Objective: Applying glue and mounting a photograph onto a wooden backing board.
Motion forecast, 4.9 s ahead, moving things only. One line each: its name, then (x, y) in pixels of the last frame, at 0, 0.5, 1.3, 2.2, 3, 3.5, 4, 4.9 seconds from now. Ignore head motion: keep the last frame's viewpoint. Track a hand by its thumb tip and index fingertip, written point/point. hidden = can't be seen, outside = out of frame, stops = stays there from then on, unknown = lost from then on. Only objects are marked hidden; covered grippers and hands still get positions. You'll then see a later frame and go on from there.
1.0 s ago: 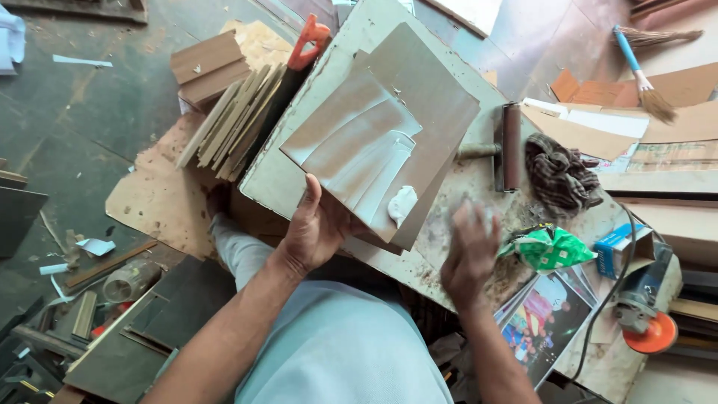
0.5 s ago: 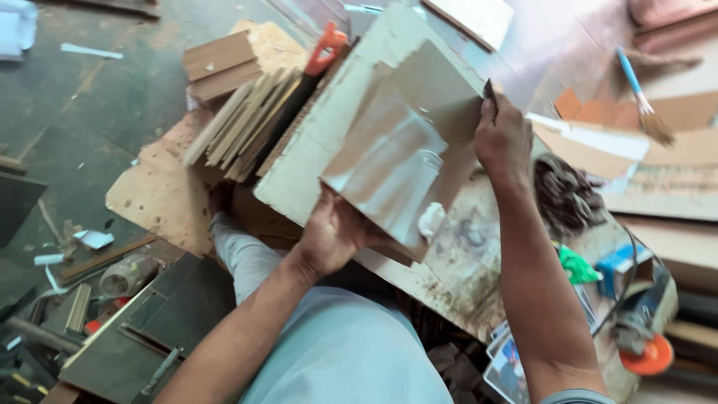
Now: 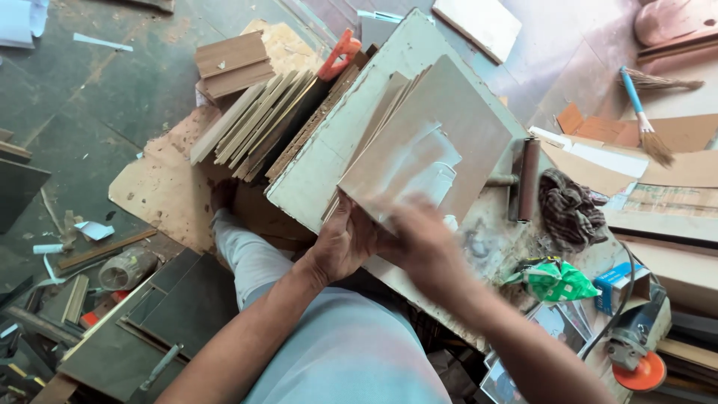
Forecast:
brown wooden backing board: (426, 146) (428, 148) (419, 158) (436, 151) (441, 146) (438, 145) (441, 150) (441, 168)
small dark glue scraper card: (384, 213) (373, 212) (460, 155) (486, 246) (417, 243) (481, 239) (497, 150) (474, 289)
left hand: (340, 186)/(391, 179) (340, 189)/(390, 183) (342, 191)/(389, 187) (351, 181)/(389, 176) (366, 185)/(397, 177) (364, 184)/(392, 175) (375, 189)/(396, 177) (368, 214)/(372, 224)
right hand: (408, 210)/(396, 194) (395, 221)/(388, 191) (466, 173)/(462, 162) (496, 248)/(491, 229) (442, 246)/(433, 232) (487, 247)/(490, 223) (507, 164)/(503, 154) (466, 312)/(484, 299)

